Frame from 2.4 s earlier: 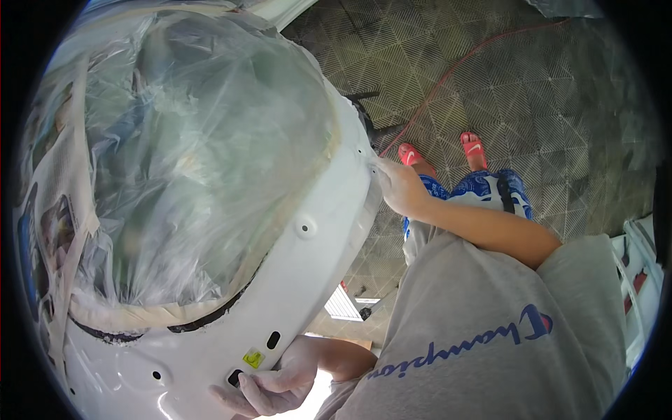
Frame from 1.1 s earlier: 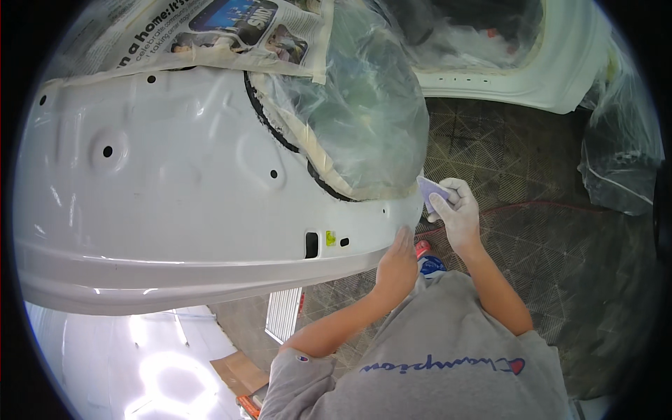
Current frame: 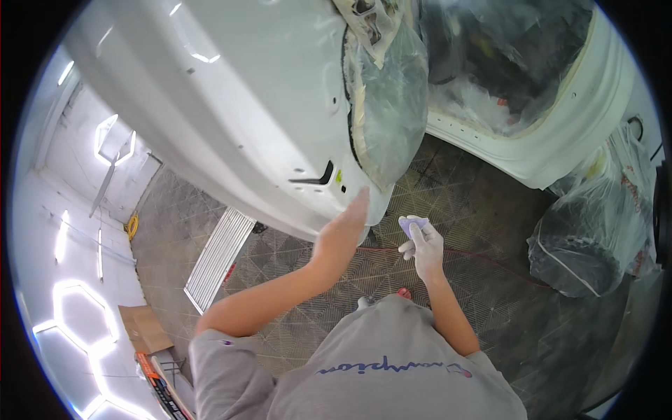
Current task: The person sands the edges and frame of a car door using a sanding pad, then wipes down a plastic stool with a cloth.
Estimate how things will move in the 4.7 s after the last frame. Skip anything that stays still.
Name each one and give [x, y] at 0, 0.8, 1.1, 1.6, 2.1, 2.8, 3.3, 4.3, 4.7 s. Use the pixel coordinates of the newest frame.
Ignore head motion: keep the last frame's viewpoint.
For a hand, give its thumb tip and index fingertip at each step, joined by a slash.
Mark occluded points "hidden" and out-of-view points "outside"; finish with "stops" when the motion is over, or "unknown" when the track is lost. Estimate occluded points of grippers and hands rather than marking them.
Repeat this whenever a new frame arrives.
purple sanding pad: [413, 225] [434, 305] [469, 267] [475, 226] [432, 207] [381, 226] [375, 276] [326, 205] [334, 214]
left hand: [350, 233]/[363, 202] [402, 260]/[384, 243] [353, 189]/[309, 190] [388, 218]/[365, 235] [359, 182]/[334, 190] [391, 228]/[384, 217] [373, 285]/[362, 273] [346, 193]/[324, 214] [353, 201]/[331, 221]
right hand: [413, 226]/[406, 220] [437, 303]/[429, 300] [474, 265]/[466, 263] [478, 227]/[473, 223] [437, 206]/[436, 204] [391, 228]/[384, 226] [364, 219]/[344, 220] [420, 185]/[416, 186] [417, 196]/[412, 199]

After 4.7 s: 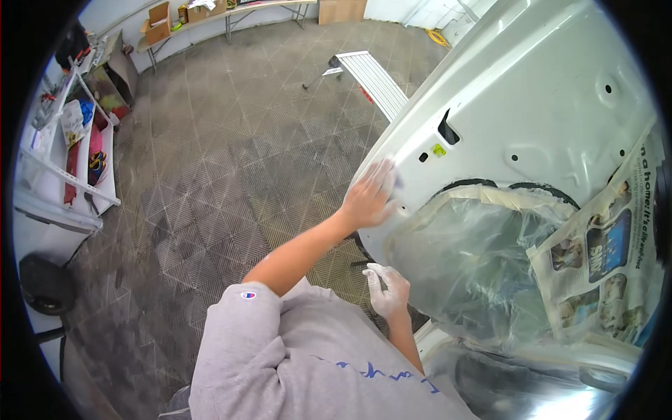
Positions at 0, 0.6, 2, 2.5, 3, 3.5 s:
purple sanding pad: [394, 178] [395, 181] [375, 223] [390, 202] [383, 216] [383, 194]
left hand: [397, 205]/[390, 171] [402, 210]/[393, 176] [385, 224]/[371, 215] [401, 222]/[383, 194] [389, 234]/[376, 206] [387, 211]/[387, 188]
right hand: [371, 272]/[371, 265] [377, 274]/[377, 269] [384, 293]/[383, 289] [362, 314]/[364, 314] [336, 325]/[337, 322] [339, 323]/[340, 319]

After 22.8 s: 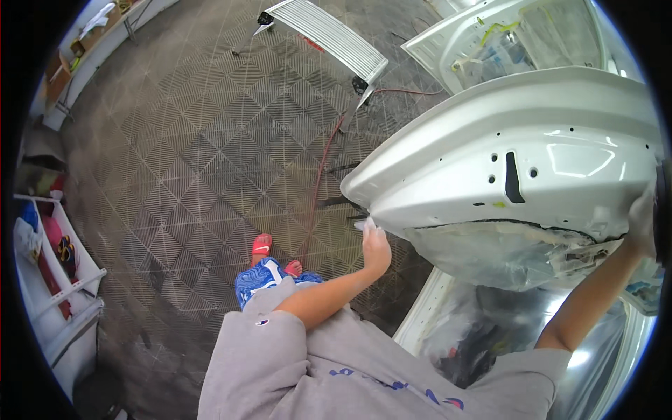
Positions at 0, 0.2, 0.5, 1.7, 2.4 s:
purple sanding pad: [363, 225] [365, 246] [418, 279] [315, 334] [407, 218]
left hand: [384, 229]/[373, 213] [382, 249]/[378, 242] [420, 285]/[423, 286] [341, 257]/[355, 249] [537, 90]/[555, 69]

